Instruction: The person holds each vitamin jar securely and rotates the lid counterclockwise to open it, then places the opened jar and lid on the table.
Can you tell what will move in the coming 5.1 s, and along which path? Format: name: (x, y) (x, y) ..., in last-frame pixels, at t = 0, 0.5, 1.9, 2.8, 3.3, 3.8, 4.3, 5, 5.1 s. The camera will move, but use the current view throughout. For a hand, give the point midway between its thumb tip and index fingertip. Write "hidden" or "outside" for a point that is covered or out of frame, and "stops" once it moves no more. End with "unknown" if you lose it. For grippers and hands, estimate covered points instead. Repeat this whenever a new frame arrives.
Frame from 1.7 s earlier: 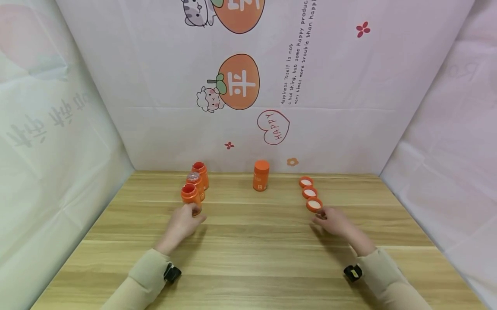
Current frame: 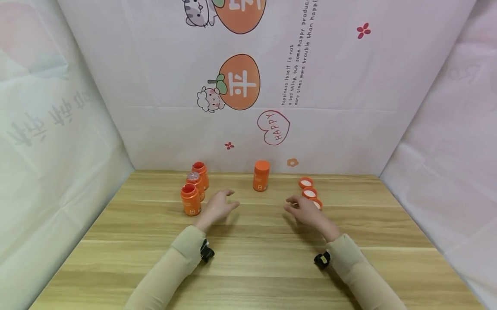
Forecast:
orange vitamin jar: (261, 179) (261, 179) (261, 179) (261, 179) (260, 180) (258, 184) (258, 188) (256, 193) (255, 194)
orange screw lid: (262, 165) (262, 165) (262, 165) (262, 165) (261, 167) (262, 172) (264, 177) (265, 183) (265, 183)
left hand: (241, 197) (248, 192) (261, 179) (266, 178) (265, 180) (264, 185) (263, 190) (262, 195) (261, 196)
right hand: (290, 203) (288, 201) (285, 198) (286, 199) (286, 199) (285, 198) (284, 196) stops

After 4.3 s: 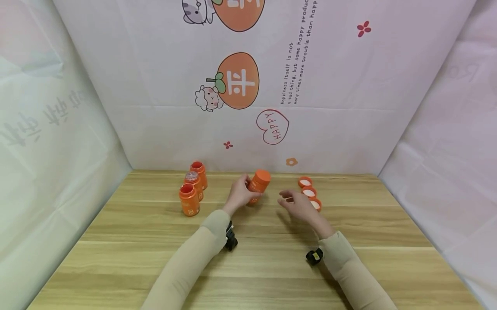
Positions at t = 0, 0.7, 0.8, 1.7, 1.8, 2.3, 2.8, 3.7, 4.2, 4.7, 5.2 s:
orange vitamin jar: (257, 188) (255, 193) (254, 194) (256, 203) (256, 204) (254, 210) (253, 213) stops
orange screw lid: (263, 177) (264, 183) (264, 183) (270, 197) (270, 198) (271, 205) stops
left hand: (262, 190) (261, 195) (261, 196) (262, 205) (262, 207) (262, 212) stops
right hand: (283, 196) (282, 194) (282, 193) (277, 190) (276, 191) (271, 195) (268, 200) (269, 204) stops

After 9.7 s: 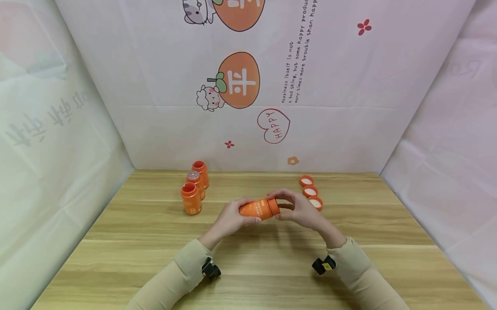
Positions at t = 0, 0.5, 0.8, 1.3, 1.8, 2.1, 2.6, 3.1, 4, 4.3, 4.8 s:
right hand: (277, 208) (276, 208) (276, 201) (276, 198) (276, 201) (276, 201) (275, 202) (275, 205) (275, 206) (275, 198) (275, 196)

